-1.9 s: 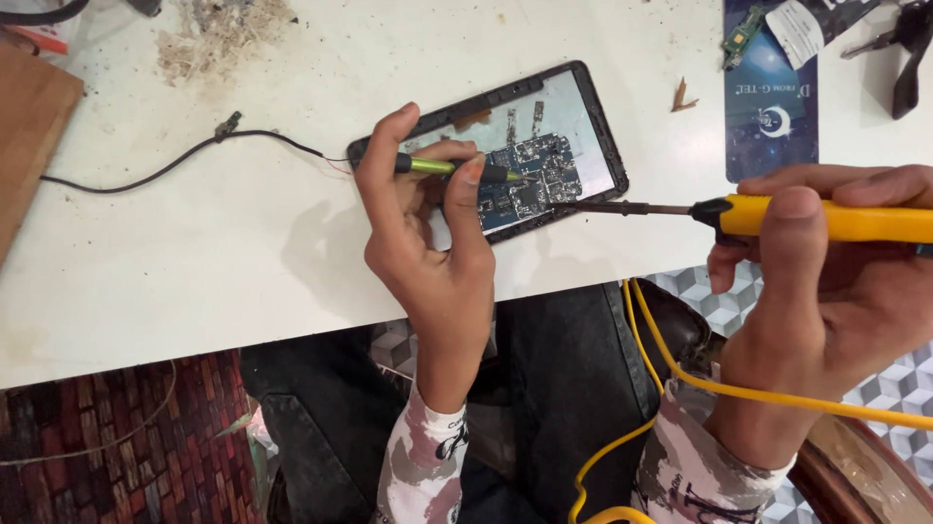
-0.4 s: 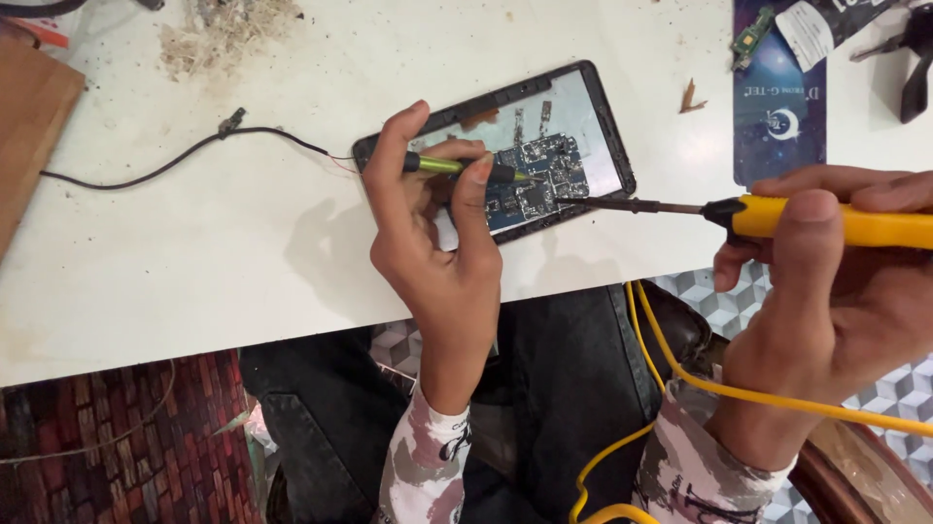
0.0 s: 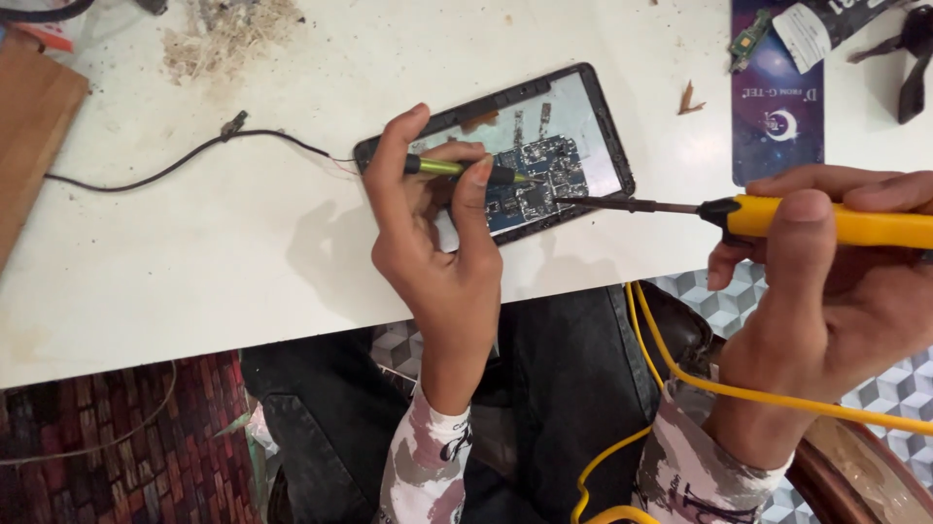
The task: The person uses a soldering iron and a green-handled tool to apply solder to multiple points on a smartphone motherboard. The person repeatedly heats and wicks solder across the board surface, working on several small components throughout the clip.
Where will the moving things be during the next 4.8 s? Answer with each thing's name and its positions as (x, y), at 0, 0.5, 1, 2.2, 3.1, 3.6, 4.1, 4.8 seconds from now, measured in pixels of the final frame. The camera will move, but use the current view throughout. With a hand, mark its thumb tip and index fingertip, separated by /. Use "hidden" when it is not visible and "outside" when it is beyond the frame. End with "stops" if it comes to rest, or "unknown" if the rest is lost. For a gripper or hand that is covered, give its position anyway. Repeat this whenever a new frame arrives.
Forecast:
right hand: (808, 223)/(838, 220) (812, 217)/(842, 214) (812, 206)/(844, 203) (815, 207)/(837, 200) (811, 203)/(830, 197) (816, 202)/(835, 196) (816, 206)/(834, 195) (816, 213)/(832, 201)

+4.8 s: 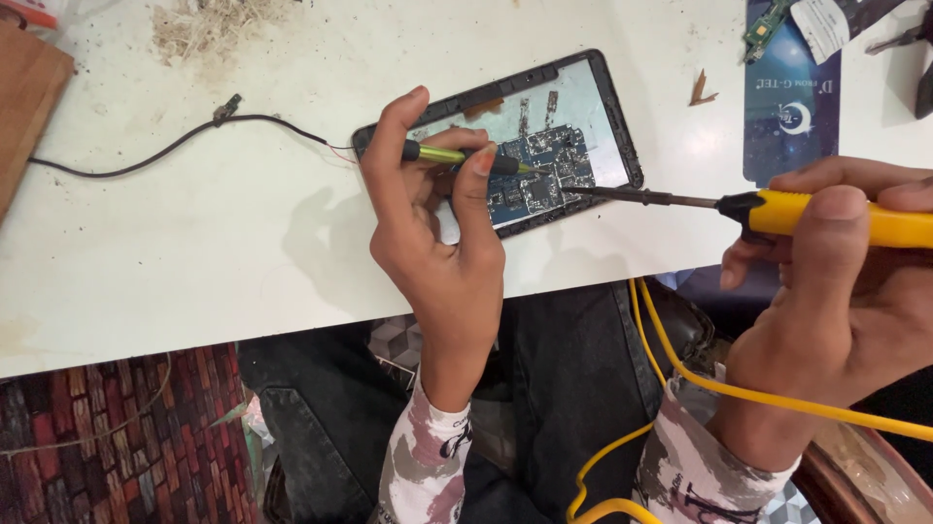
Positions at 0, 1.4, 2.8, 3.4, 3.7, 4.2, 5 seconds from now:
yellow soldering iron: (774, 213) (779, 217) (782, 233) (784, 242) stops
green and black screwdriver: (464, 157) (466, 158) (467, 173) (468, 182) stops
left hand: (477, 155)/(423, 113) (479, 155)/(424, 114) (480, 169)/(426, 129) (481, 176)/(426, 135) stops
right hand: (838, 226)/(854, 214) (845, 226)/(860, 214) (853, 242)/(845, 234) (852, 253)/(811, 252) (853, 250)/(806, 256) (849, 256)/(804, 254) (846, 255)/(797, 256)

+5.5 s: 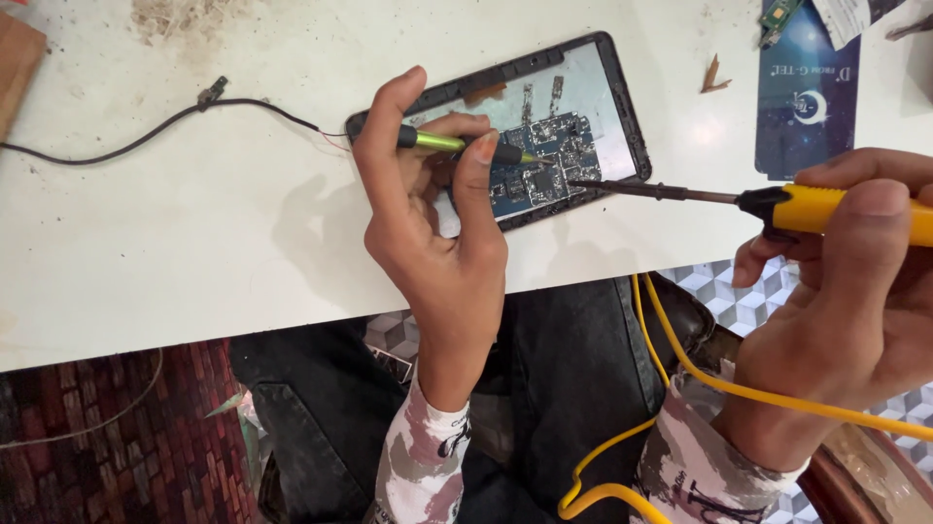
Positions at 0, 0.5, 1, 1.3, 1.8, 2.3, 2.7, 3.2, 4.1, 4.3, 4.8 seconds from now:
yellow soldering iron: (796, 208) (793, 201) (795, 199) (792, 198) (793, 199) (794, 198) (797, 199) (800, 196) (796, 187) (791, 189) (800, 184)
green and black screwdriver: (464, 146) (463, 142) (463, 139) (461, 137) (461, 134) (460, 132) (458, 131) (457, 129) stops
left hand: (478, 141)/(419, 95) (479, 136)/(419, 87) (477, 132)/(417, 85) (477, 133)/(417, 84) (474, 131)/(416, 81) (474, 125)/(412, 77) (473, 123)/(413, 75) (472, 122)/(413, 73) stops
right hand: (870, 221)/(809, 225) (864, 214)/(816, 216) (864, 211)/(802, 217) (864, 208)/(801, 215) (861, 211)/(797, 217) (862, 208)/(798, 213) (871, 206)/(806, 212) (871, 203)/(799, 205) (863, 191)/(804, 200) (863, 191)/(809, 199) (873, 191)/(804, 195)

